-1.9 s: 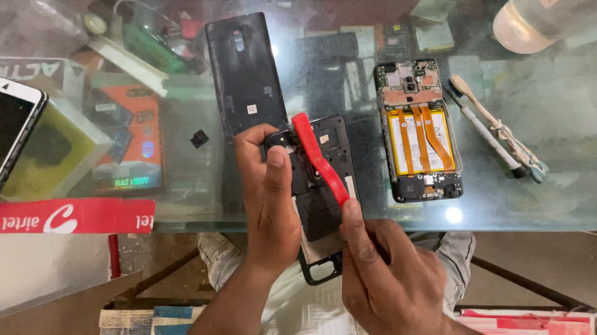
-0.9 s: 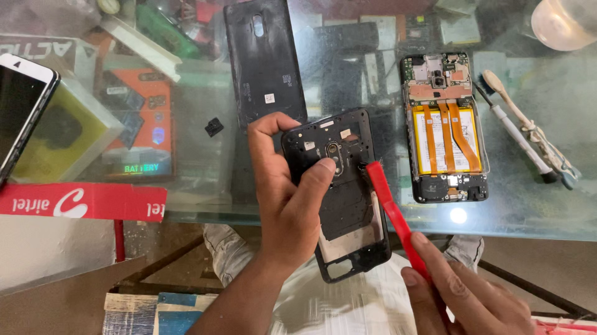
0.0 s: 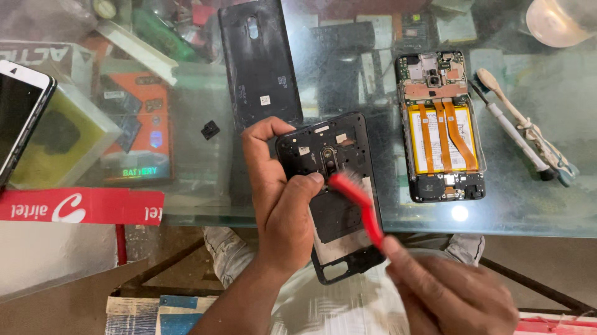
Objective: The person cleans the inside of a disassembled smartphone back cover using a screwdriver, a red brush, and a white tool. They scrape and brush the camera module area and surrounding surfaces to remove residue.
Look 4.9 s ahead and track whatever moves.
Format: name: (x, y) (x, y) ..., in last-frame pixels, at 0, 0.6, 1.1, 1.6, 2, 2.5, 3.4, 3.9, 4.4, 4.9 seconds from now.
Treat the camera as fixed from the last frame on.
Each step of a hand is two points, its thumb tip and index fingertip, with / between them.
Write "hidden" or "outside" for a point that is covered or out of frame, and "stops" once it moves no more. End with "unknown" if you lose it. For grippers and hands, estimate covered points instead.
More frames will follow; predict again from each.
red brush: (368, 212) (352, 230) (363, 218) (383, 199) (368, 213) (355, 208) (355, 214) (364, 195) (359, 191) (355, 193)
left hand: (311, 180)/(289, 131) (314, 180)/(292, 130) (312, 180)/(292, 130) (312, 183)/(292, 133) (315, 184)/(295, 133) (317, 178)/(300, 135) (314, 187)/(295, 137) (310, 182)/(291, 136) (309, 183)/(290, 136) (318, 188)/(305, 140)
right hand: (390, 264)/(392, 239) (378, 280)/(369, 257) (388, 267)/(385, 247) (401, 253)/(409, 225) (385, 266)/(394, 236) (380, 266)/(385, 236) (379, 272)/(384, 235) (393, 256)/(400, 213) (389, 254)/(390, 212) (386, 257)/(385, 213)

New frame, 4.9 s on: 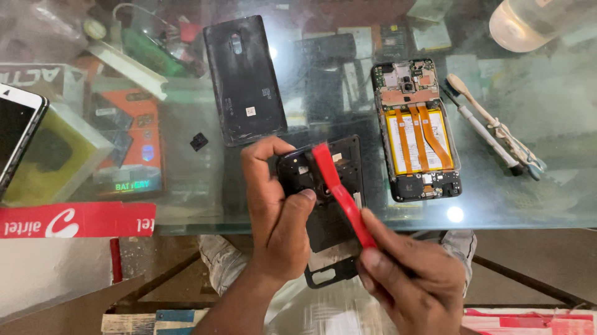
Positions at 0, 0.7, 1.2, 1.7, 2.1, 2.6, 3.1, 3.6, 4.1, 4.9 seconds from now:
black phone inner back frame: (326, 210) (327, 203) (325, 202) (325, 202) (323, 202) (327, 202) (326, 207) (318, 197) (316, 206) (319, 208)
red brush: (343, 197) (419, 202) (398, 212) (383, 219) (374, 227) (356, 224) (347, 184) (342, 215) (347, 221) (335, 173)
left hand: (306, 193)/(292, 149) (314, 186)/(280, 140) (337, 189)/(283, 149) (335, 180)/(282, 147) (330, 180)/(282, 147) (297, 182)/(282, 145) (297, 177)/(289, 142) (260, 166)/(295, 138) (268, 158)/(334, 129) (275, 164)/(319, 123)
right hand: (374, 257)/(372, 215) (422, 258)/(441, 201) (408, 263)/(420, 215) (400, 262)/(405, 221) (393, 270)/(400, 230) (372, 271)/(373, 233) (364, 238)/(364, 194) (359, 264)/(362, 225) (360, 260)/(365, 225) (355, 228)/(357, 180)

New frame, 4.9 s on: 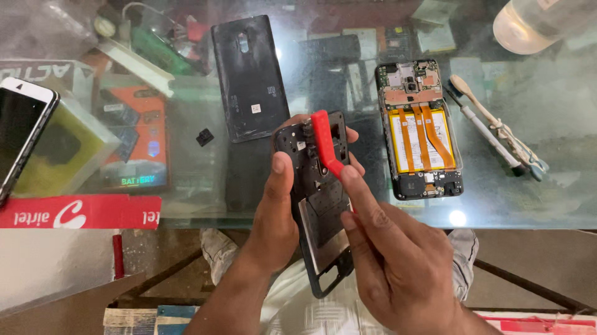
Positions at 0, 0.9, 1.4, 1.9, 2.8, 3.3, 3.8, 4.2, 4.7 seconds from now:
black phone inner back frame: (319, 201) (326, 205) (327, 202) (332, 202) (328, 206) (328, 205) (328, 201) (325, 205) (327, 209)
red brush: (335, 167) (341, 188) (356, 176) (357, 174) (356, 189) (369, 175) (341, 252) (341, 190) (345, 197)
left hand: (275, 156)/(320, 118) (281, 156)/(327, 120) (284, 155)/(330, 119) (290, 154)/(334, 120) (280, 156)/(331, 125) (276, 156)/(330, 127) (274, 156)/(327, 122) (276, 154)/(338, 126) (279, 158)/(329, 125)
right hand: (355, 221)/(357, 173) (362, 248)/(362, 199) (383, 234)/(375, 182) (387, 236)/(383, 188) (395, 255)/(392, 207) (386, 220)/(385, 168) (376, 294)/(367, 261) (366, 242)/(366, 201) (368, 256)/(366, 211)

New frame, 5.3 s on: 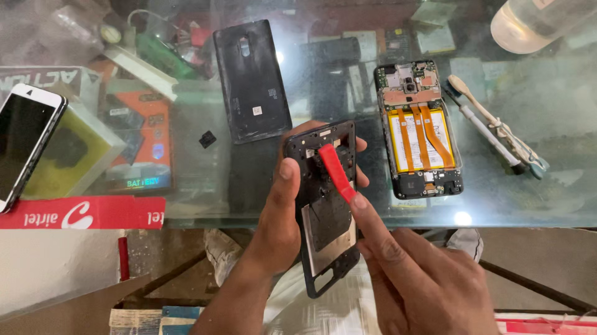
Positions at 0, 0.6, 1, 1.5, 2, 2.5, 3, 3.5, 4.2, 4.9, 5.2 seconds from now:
black phone inner back frame: (325, 207) (323, 207) (324, 207) (323, 205) (326, 210) (318, 209) (322, 207) (328, 205) (334, 198) (330, 202) (324, 205)
red brush: (346, 191) (352, 226) (377, 178) (404, 155) (465, 116) (339, 262) (279, 331) (270, 332) outside (530, 114) (530, 114)
white precision screwdriver: (484, 131) (484, 131) (484, 131) (484, 131) (484, 131) (484, 131) (484, 131) (484, 131) (484, 131) (480, 132) (510, 127)
left hand: (285, 162)/(331, 127) (279, 160)/(326, 126) (279, 161)/(330, 129) (287, 161)/(331, 130) (284, 161)/(331, 131) (265, 147)/(330, 124) (273, 148)/(341, 128) (280, 147)/(344, 126) (286, 158)/(339, 134) (288, 164)/(338, 130) (281, 168)/(332, 132)
right hand: (373, 256)/(369, 210) (375, 281)/(360, 231) (383, 231)/(399, 185) (332, 203)/(333, 184) (378, 170)/(383, 164) outside/(322, 331) outside/(314, 331) (322, 334)/(311, 325) (578, 199)/outside (486, 147)/(499, 143) (519, 144)/(534, 142)

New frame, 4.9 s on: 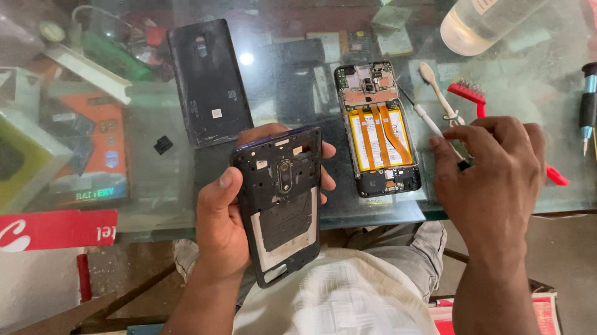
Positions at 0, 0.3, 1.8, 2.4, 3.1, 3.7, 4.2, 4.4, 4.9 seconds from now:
black phone inner back frame: (280, 205) (274, 209) (286, 203) (286, 203) (291, 217) stops
white precision screwdriver: (433, 128) (456, 122) (345, 225) (368, 216) (370, 217) (370, 219) (373, 213) stops
left hand: (231, 169)/(288, 131) (223, 173)/(281, 134) (246, 175)/(291, 135) (245, 181)/(290, 135) (268, 212)/(307, 138) (266, 206)/(307, 137) (263, 206)/(308, 137) (265, 204)/(309, 136) (265, 206)/(308, 140)
right hand: (440, 142)/(450, 137) (465, 138)/(478, 136) (313, 223)/(332, 204) (359, 204)/(365, 177) (334, 202)/(349, 200) (329, 196)/(345, 195) (332, 196)/(346, 197) stops

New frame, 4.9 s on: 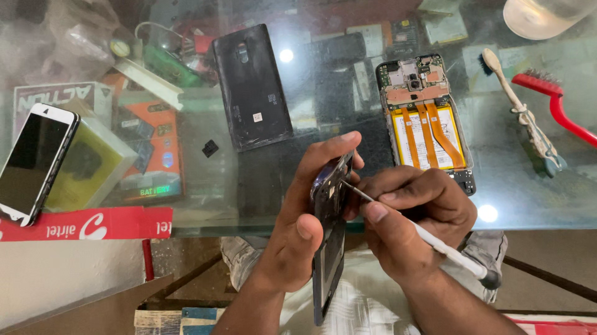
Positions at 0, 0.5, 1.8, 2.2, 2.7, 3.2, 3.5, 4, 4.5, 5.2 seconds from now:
left hand: (298, 227)/(347, 148) (297, 225)/(349, 149) (297, 221)/(350, 146) (297, 221)/(348, 147) (299, 219)/(349, 150) (299, 219)/(352, 146) (299, 218)/(352, 147) (300, 216)/(338, 153) stops

